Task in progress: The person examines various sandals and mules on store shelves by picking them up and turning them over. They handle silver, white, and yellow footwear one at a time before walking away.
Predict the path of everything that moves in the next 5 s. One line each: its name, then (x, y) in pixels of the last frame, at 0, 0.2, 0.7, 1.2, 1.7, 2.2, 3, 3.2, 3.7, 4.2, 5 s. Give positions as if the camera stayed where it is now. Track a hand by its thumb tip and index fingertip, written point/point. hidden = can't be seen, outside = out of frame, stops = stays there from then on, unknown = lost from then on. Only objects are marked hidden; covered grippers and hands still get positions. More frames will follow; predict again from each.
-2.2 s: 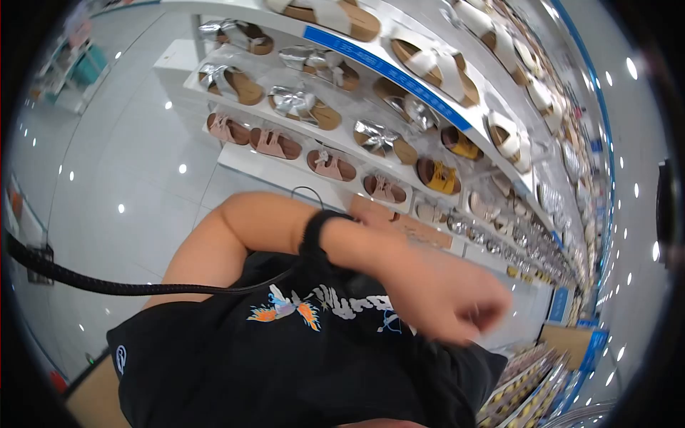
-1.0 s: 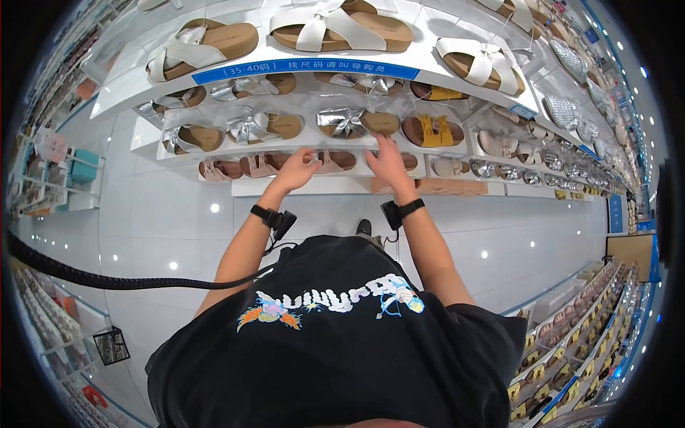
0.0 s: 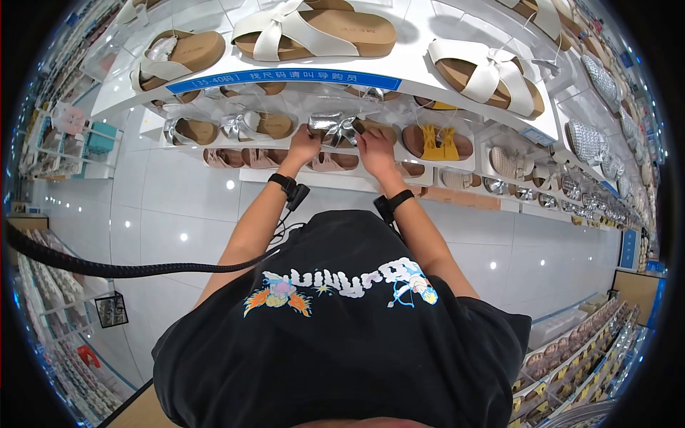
silver bow slide sandal: (364, 92) (364, 92) (358, 87) (352, 85) stops
left hand: (318, 136)/(314, 133) (318, 129)/(306, 118) (328, 86)/(326, 72) (335, 93)/(334, 84) (333, 90)/(334, 81) (301, 125)/(300, 112) (258, 136)/(222, 128) (260, 135)/(219, 126) (254, 135)/(219, 126) (213, 146)/(188, 142) (218, 135)/(190, 137)
right hand: (357, 138)/(362, 140) (355, 143)/(361, 140) (357, 148)/(361, 139) (357, 148)/(361, 141) (356, 149)/(360, 143) (356, 149)/(359, 143) (378, 184)/(377, 182) (382, 196)/(380, 195) (372, 217)/(368, 216) (378, 225)/(375, 224) (387, 243)/(384, 241)

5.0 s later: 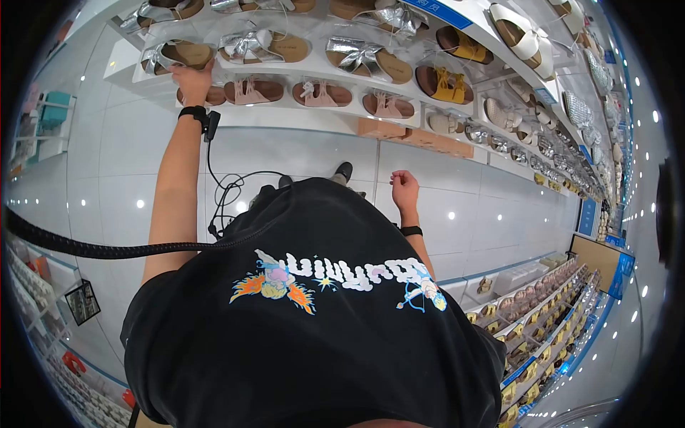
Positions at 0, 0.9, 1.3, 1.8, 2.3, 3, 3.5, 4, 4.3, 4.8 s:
yellow lace-up sandal: (463, 45) (463, 45) (463, 45) (463, 45) (463, 45) (463, 45) (455, 53) (453, 52) (450, 51) (446, 55)
left hand: (213, 59)/(176, 64) (200, 61)/(170, 65) (195, 58)/(166, 64) (193, 64)/(165, 65) (216, 74)/(187, 66) (443, 67)/(434, 38) (458, 63)/(450, 43) (462, 61)/(451, 43) (465, 60)/(454, 42) (439, 82)/(427, 64)
right hand: (397, 175)/(393, 174) (384, 179)/(381, 179) (384, 181)/(381, 181) (382, 180)/(381, 182) (411, 162)/(412, 162) (487, 81)/(496, 75) (475, 70)/(481, 60) (477, 72)/(491, 61) (481, 74)/(493, 69) (485, 115)/(491, 109)

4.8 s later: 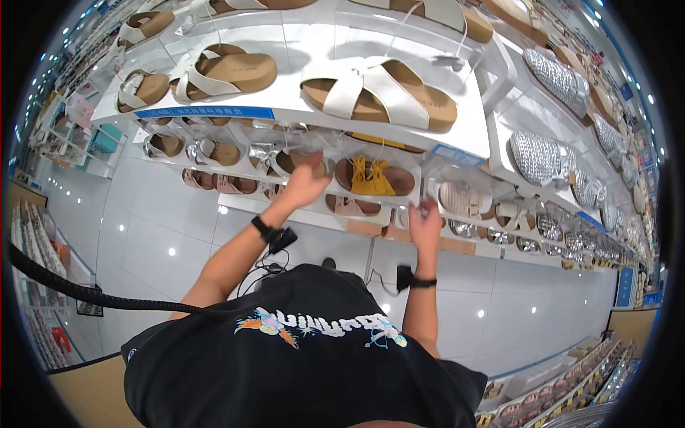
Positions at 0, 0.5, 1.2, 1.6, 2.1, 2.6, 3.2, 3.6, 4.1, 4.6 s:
white cross-strap sandal: (378, 97) (378, 97) (394, 99) (395, 101) (399, 97) stops
left hand: (329, 176)/(321, 157) (312, 146)/(303, 118) (359, 118)/(328, 64) (330, 116)/(305, 70) (201, 127)/(186, 107) (182, 103)/(155, 86) (177, 102)/(162, 82) (174, 102)/(158, 82) (178, 103)/(162, 83) (180, 103)/(164, 82)
right hand: (411, 205)/(427, 195) (449, 210)/(454, 202) (444, 139)/(470, 111) (443, 140)/(471, 111) (445, 134)/(479, 107) (244, 46)/(291, 10) outside outside outside outside

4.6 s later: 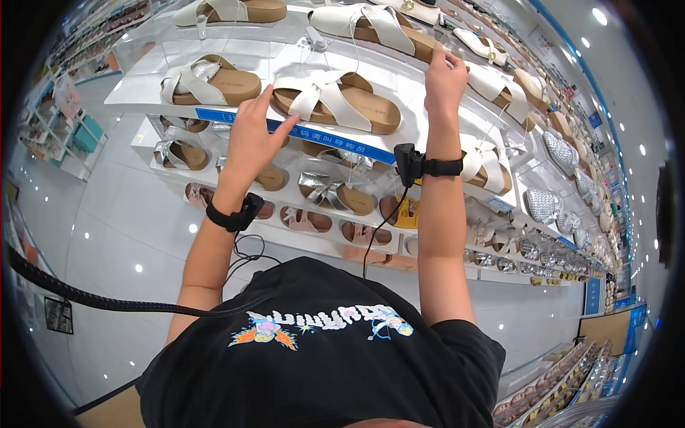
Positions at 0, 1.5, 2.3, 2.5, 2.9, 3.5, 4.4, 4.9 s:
left hand: (296, 120)/(272, 86) (288, 128)/(272, 93) (201, 106)/(158, 86) (201, 109)/(162, 89) (193, 111)/(162, 101) (457, 267)/(462, 246) (538, 224)/(546, 210) (541, 218)/(547, 198)
right hand: (437, 45)/(439, 55) (381, 120)/(409, 105) (380, 119)/(402, 108) (380, 127)/(402, 111) (388, 147)/(419, 127) (432, 361)/(435, 360) (522, 267)/(521, 264) (562, 229)/(568, 221)

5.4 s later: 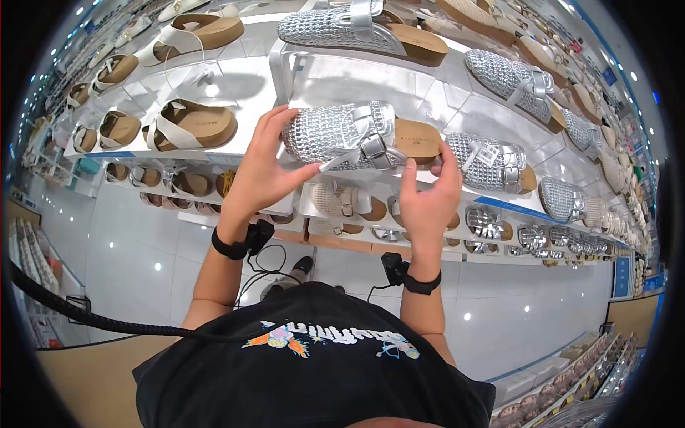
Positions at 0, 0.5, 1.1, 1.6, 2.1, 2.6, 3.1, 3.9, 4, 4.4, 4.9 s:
left hand: (316, 165)/(298, 112) (302, 157)/(295, 108) (297, 151)/(280, 110) (296, 160)/(278, 108) (301, 200)/(282, 141) (439, 330)/(456, 303) (475, 335)/(488, 315) (540, 280)/(545, 268) (542, 278)/(546, 267) (561, 282)/(565, 270) (568, 270)/(575, 257)
right hand: (411, 166)/(440, 144) (406, 170)/(433, 146) (410, 171)/(436, 146) (409, 171)/(437, 147) (436, 282)/(442, 278) (438, 399)/(439, 398) (451, 391)/(452, 389) (510, 353)/(509, 352) (509, 353)/(509, 352) (525, 350)/(524, 349) (544, 325)/(543, 323)

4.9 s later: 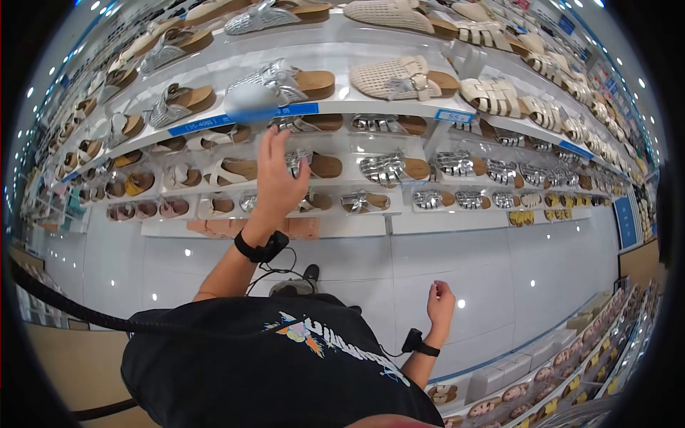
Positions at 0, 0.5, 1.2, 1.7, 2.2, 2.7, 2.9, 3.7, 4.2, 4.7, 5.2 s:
left hand: (305, 159)/(293, 133) (262, 106)/(220, 86) (256, 101)/(221, 82) (328, 136)/(314, 96) (390, 143)/(383, 101) (451, 124)/(447, 83) (453, 102)/(445, 68) (446, 98)/(433, 77) (442, 97)/(432, 86) (484, 123)/(483, 92) (494, 107)/(492, 85)
right hand: (434, 285)/(436, 282) (383, 170)/(389, 155) (310, 108)/(333, 77) (355, 164)/(367, 146) (459, 308)/(466, 307) (449, 336)/(453, 334) (454, 339)/(457, 337) (438, 359)/(441, 357) (432, 366)/(434, 366) (455, 339)/(456, 339) (504, 302)/(505, 303)

